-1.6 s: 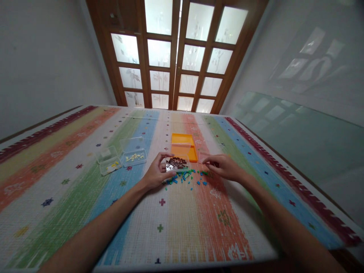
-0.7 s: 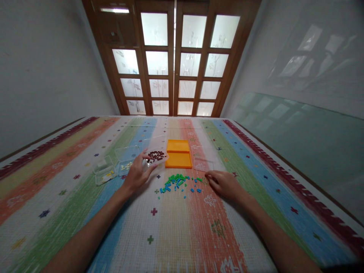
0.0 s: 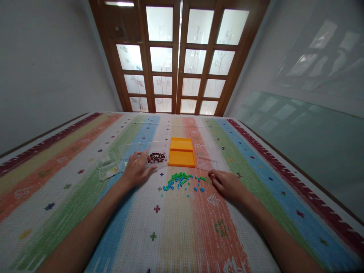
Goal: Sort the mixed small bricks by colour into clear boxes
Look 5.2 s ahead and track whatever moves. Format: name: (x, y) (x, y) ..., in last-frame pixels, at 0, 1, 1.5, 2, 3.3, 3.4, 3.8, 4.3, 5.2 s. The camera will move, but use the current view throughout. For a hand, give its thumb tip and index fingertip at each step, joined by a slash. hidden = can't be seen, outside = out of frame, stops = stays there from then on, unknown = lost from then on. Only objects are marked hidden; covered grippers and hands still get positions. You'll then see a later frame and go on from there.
left hand: (155, 166)/(152, 159) (154, 167)/(150, 164) (153, 167)/(151, 159) (153, 166)/(156, 160) (153, 166)/(155, 162) (153, 166)/(156, 162) (154, 164)/(155, 161) (153, 166)/(156, 161) (161, 169)/(164, 160)
right hand: (212, 178)/(210, 180) (212, 177)/(210, 180) (212, 177)/(209, 180) (212, 177)/(210, 180) (212, 177)/(210, 180) (212, 177)/(210, 180) (212, 178)/(210, 180) (214, 174)/(210, 173) (213, 168)/(214, 171)

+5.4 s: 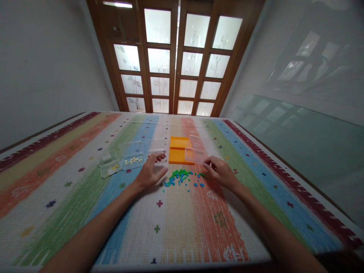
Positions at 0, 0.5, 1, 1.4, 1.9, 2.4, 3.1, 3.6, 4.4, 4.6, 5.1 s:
clear hinged box for blue bricks: (196, 155) (179, 157) (174, 157) (173, 157) (171, 155) stops
left hand: (165, 168)/(165, 156) (169, 170)/(166, 150) (169, 171)/(164, 148) (172, 172)/(166, 149) (170, 170)/(161, 146) stops
right hand: (204, 164)/(205, 168) (188, 169)/(188, 172) (188, 171)/(186, 174) (187, 171)/(185, 174) (194, 167)/(192, 166) (202, 189)/(200, 185) (202, 185)/(199, 187) (204, 183)/(202, 186) (203, 181)/(201, 183) (204, 180)/(203, 183) (209, 182)/(206, 183)

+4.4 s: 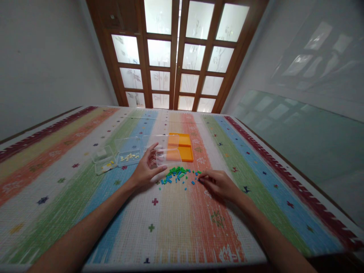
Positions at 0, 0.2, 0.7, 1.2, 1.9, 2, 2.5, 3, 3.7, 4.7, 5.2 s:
left hand: (166, 167)/(159, 144) (166, 167)/(159, 144) (166, 167)/(159, 144) (166, 168)/(159, 144) (166, 168)/(159, 146) (167, 168)/(160, 145) (167, 168)/(160, 145) (167, 168)/(160, 146) (168, 170)/(164, 146) (169, 172)/(165, 148) (169, 172)/(166, 149)
right hand: (201, 180)/(199, 181) (202, 178)/(200, 181) (207, 180)/(204, 181) (200, 176)/(196, 175) (199, 186)/(196, 189) (198, 184)/(195, 187) (195, 184)/(192, 188) (203, 192)/(201, 194) (201, 186)/(200, 189) (199, 187)/(203, 192) (200, 191)/(200, 192)

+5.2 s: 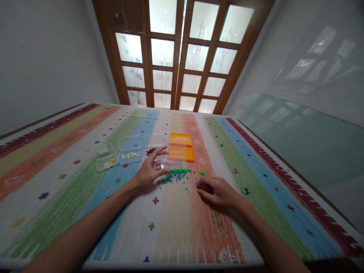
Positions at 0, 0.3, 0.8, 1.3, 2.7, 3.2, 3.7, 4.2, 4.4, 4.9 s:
clear hinged box for blue bricks: (173, 156) (173, 157) (173, 157) (175, 159) (170, 152) (165, 150) stops
small blue brick: (197, 184) (198, 183) (197, 181) (179, 161) (173, 160) (168, 155) stops
left hand: (170, 172)/(167, 148) (171, 171)/(168, 148) (171, 172)/(168, 148) (172, 175)/(170, 149) (168, 167)/(166, 145) (165, 163)/(161, 146) stops
right hand: (200, 191)/(201, 192) (200, 189)/(200, 189) (200, 184)/(199, 185) (182, 162)/(180, 163) (182, 159)/(182, 161) (174, 184)/(174, 180) (176, 182)/(174, 181) (177, 184)/(179, 189) (176, 182)/(176, 185) (173, 178)/(176, 181)

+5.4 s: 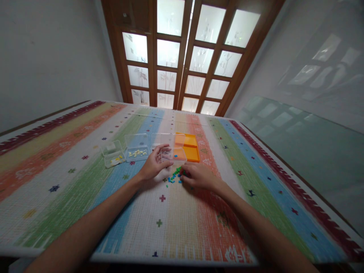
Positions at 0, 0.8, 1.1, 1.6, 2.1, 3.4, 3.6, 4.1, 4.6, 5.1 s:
clear hinged box for blue bricks: (173, 150) (173, 149) (173, 149) (173, 150) (173, 150) (173, 150) (175, 153) (178, 161) stops
pinch of blue bricks: hidden hidden hidden hidden (180, 180) (179, 181) (180, 171) (177, 164) stops
left hand: (173, 163)/(169, 147) (173, 162)/(169, 146) (173, 162)/(169, 146) (172, 162)/(169, 146) (173, 163)/(169, 147) (173, 162)/(170, 147) (175, 165)/(172, 150) (181, 174)/(179, 156) (180, 172)/(177, 154) (179, 171)/(176, 153)
right hand: (183, 178)/(181, 176) (181, 176)/(181, 177) (181, 176)/(182, 177) (182, 180)/(178, 178) (180, 182)/(179, 179) (181, 184)/(179, 181) (183, 175)/(181, 171) (178, 167)/(177, 163) (180, 164)/(177, 164) (181, 164)/(177, 166)

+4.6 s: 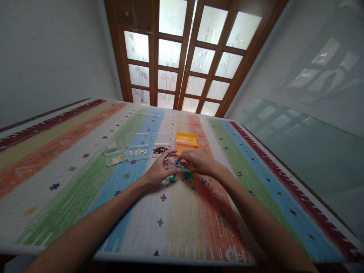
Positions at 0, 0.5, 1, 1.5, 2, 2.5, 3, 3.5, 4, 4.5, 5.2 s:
clear hinged box for blue bricks: (179, 159) (179, 159) (179, 160) (178, 159) (178, 158) (175, 152) (175, 152) (178, 158) (178, 158) (174, 150) (174, 150)
pinch of blue bricks: (177, 162) (177, 162) (178, 162) (178, 161) (177, 163) (175, 159) (175, 159) (177, 163) (177, 163) (173, 157) (172, 156)
small blue brick: hidden hidden hidden hidden hidden (172, 180) (172, 179) (186, 162) (183, 162) (179, 156) (179, 155)
left hand: (182, 171)/(179, 154) (181, 170)/(178, 152) (180, 172)/(178, 154) (180, 172)/(178, 153) (180, 171)/(178, 153) (176, 165)/(172, 150) (176, 165)/(172, 149) (179, 170)/(176, 152) (179, 170)/(176, 152) (175, 163)/(170, 148) (175, 162)/(169, 147)
right hand: (181, 164)/(179, 164) (182, 164)/(178, 166) (179, 166)/(178, 166) (179, 165)/(177, 164) (179, 165)/(177, 167) (177, 182)/(175, 180) (173, 183)/(172, 180) (187, 163)/(185, 162) (190, 160)/(188, 159) (193, 172)/(187, 172) (192, 173)/(187, 173)

